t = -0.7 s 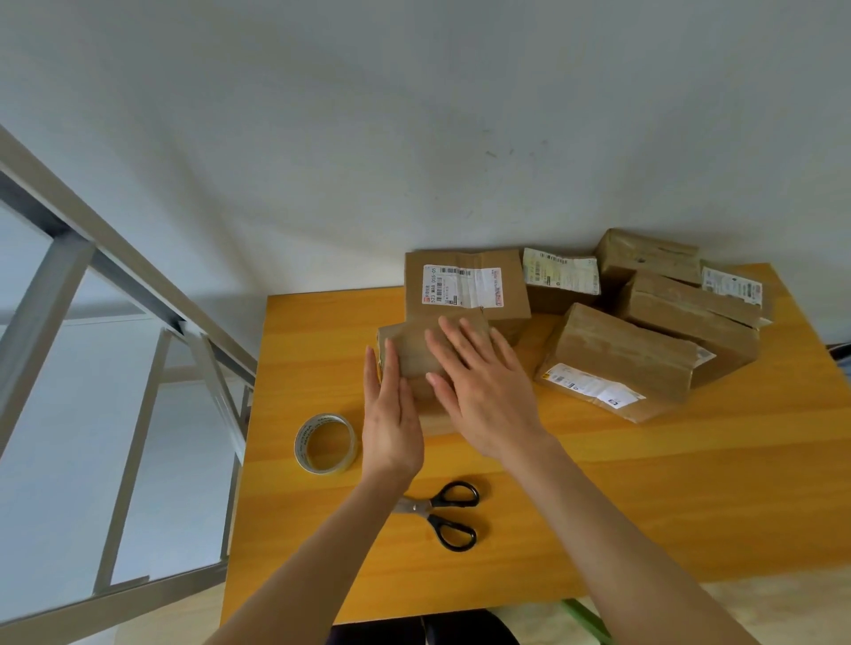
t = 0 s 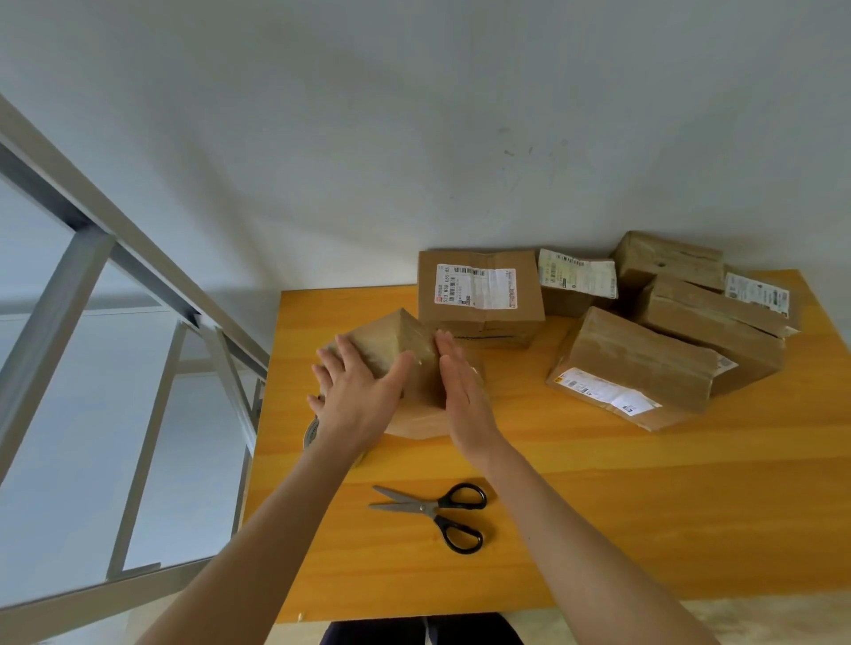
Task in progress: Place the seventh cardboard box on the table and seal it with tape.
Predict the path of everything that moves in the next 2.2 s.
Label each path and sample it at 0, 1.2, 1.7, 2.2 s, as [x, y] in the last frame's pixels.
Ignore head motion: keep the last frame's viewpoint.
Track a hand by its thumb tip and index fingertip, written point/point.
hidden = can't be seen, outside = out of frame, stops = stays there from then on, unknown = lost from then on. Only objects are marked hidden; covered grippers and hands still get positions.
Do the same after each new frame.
taped brown cardboard box: [399, 374] [459, 385] [462, 375] [496, 348]
left hand: [412, 353]/[339, 331] [398, 375]/[407, 334] [391, 436]/[444, 389] [444, 387]/[487, 349]
right hand: [442, 356]/[439, 330] [520, 373]/[539, 352] [502, 427]/[463, 383] [543, 393]/[500, 350]

